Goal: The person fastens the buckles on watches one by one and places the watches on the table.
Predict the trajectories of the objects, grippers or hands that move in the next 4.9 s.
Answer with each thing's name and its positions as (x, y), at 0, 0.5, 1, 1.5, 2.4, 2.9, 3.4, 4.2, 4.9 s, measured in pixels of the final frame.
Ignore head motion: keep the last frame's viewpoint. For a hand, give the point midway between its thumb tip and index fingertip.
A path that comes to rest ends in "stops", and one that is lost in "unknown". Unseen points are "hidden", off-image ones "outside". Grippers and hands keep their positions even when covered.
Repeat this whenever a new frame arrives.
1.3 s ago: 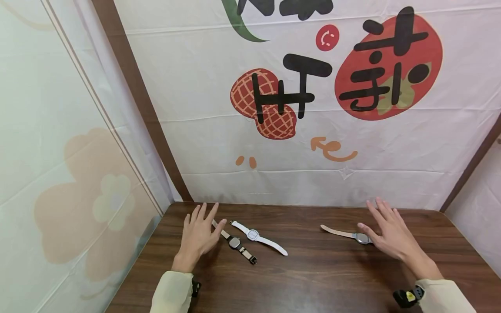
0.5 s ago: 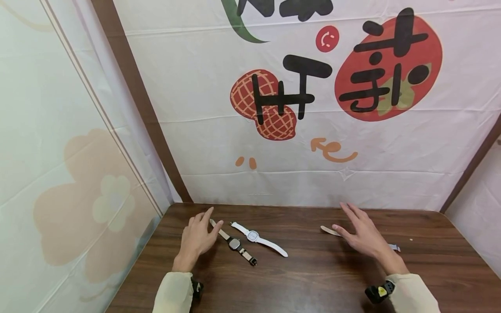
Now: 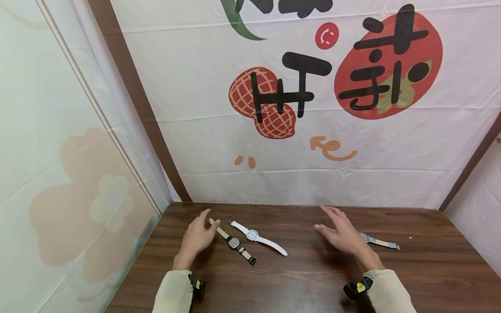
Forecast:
white wristwatch: (253, 235) (253, 235) (253, 235) (253, 235) (253, 234) (256, 234) (258, 231) (259, 228) (262, 225)
left hand: (204, 214) (211, 217) (219, 220) (221, 219) (228, 221) (228, 219) stops
right hand: (307, 216) (291, 222) (280, 229) (277, 232) (264, 246) (267, 247) (272, 242) (277, 238) (282, 226)

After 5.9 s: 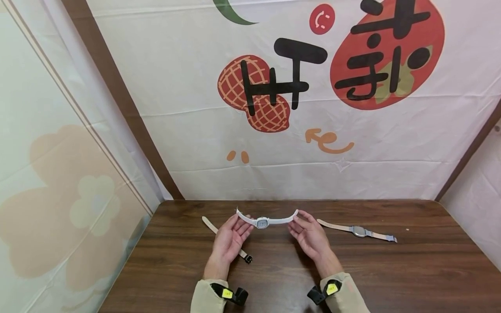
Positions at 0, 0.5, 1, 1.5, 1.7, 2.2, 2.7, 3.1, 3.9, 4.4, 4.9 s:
white wristwatch: (262, 223) (266, 236) (270, 242) (271, 243) (273, 243) (275, 246) (276, 248) (277, 247) (277, 247) (273, 246) (269, 248)
left hand: (230, 214) (241, 212) (249, 216) (250, 217) (251, 217) (254, 217) (257, 218) (260, 220) (265, 222) stops
right hand: (286, 214) (284, 213) (277, 216) (275, 218) (275, 218) (273, 219) (272, 222) (272, 222) (271, 221) stops

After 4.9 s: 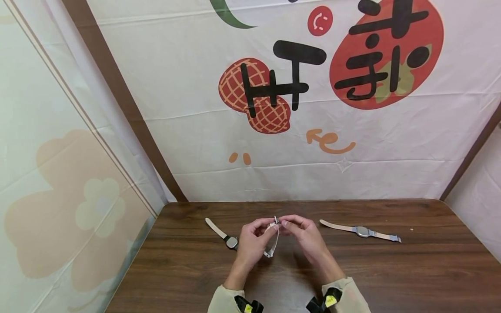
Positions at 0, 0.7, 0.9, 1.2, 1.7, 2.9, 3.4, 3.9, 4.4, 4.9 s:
white wristwatch: (271, 249) (271, 242) (271, 242) (272, 237) (273, 233) (278, 229) (277, 229) (277, 230) (272, 235) (272, 240)
left hand: (267, 224) (270, 228) (271, 229) (270, 230) (271, 229) (266, 228) (266, 228) (266, 229) (270, 233) (273, 236)
right hand: (270, 220) (270, 223) (274, 220) (279, 216) (284, 212) (277, 216) (275, 217) (272, 221) (269, 228) (270, 228)

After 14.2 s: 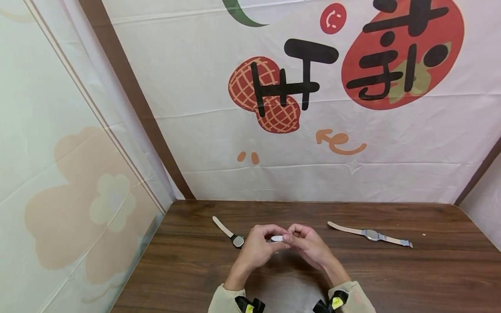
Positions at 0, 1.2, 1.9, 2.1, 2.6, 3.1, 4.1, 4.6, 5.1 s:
white wristwatch: (277, 239) (277, 245) (282, 245) (282, 245) (282, 248) (281, 255) (279, 261) stops
left hand: (281, 240) (272, 231) (270, 232) (269, 232) (269, 235) (269, 243) (267, 250) stops
right hand: (276, 237) (274, 234) (278, 232) (277, 232) (277, 237) (274, 245) (275, 251) stops

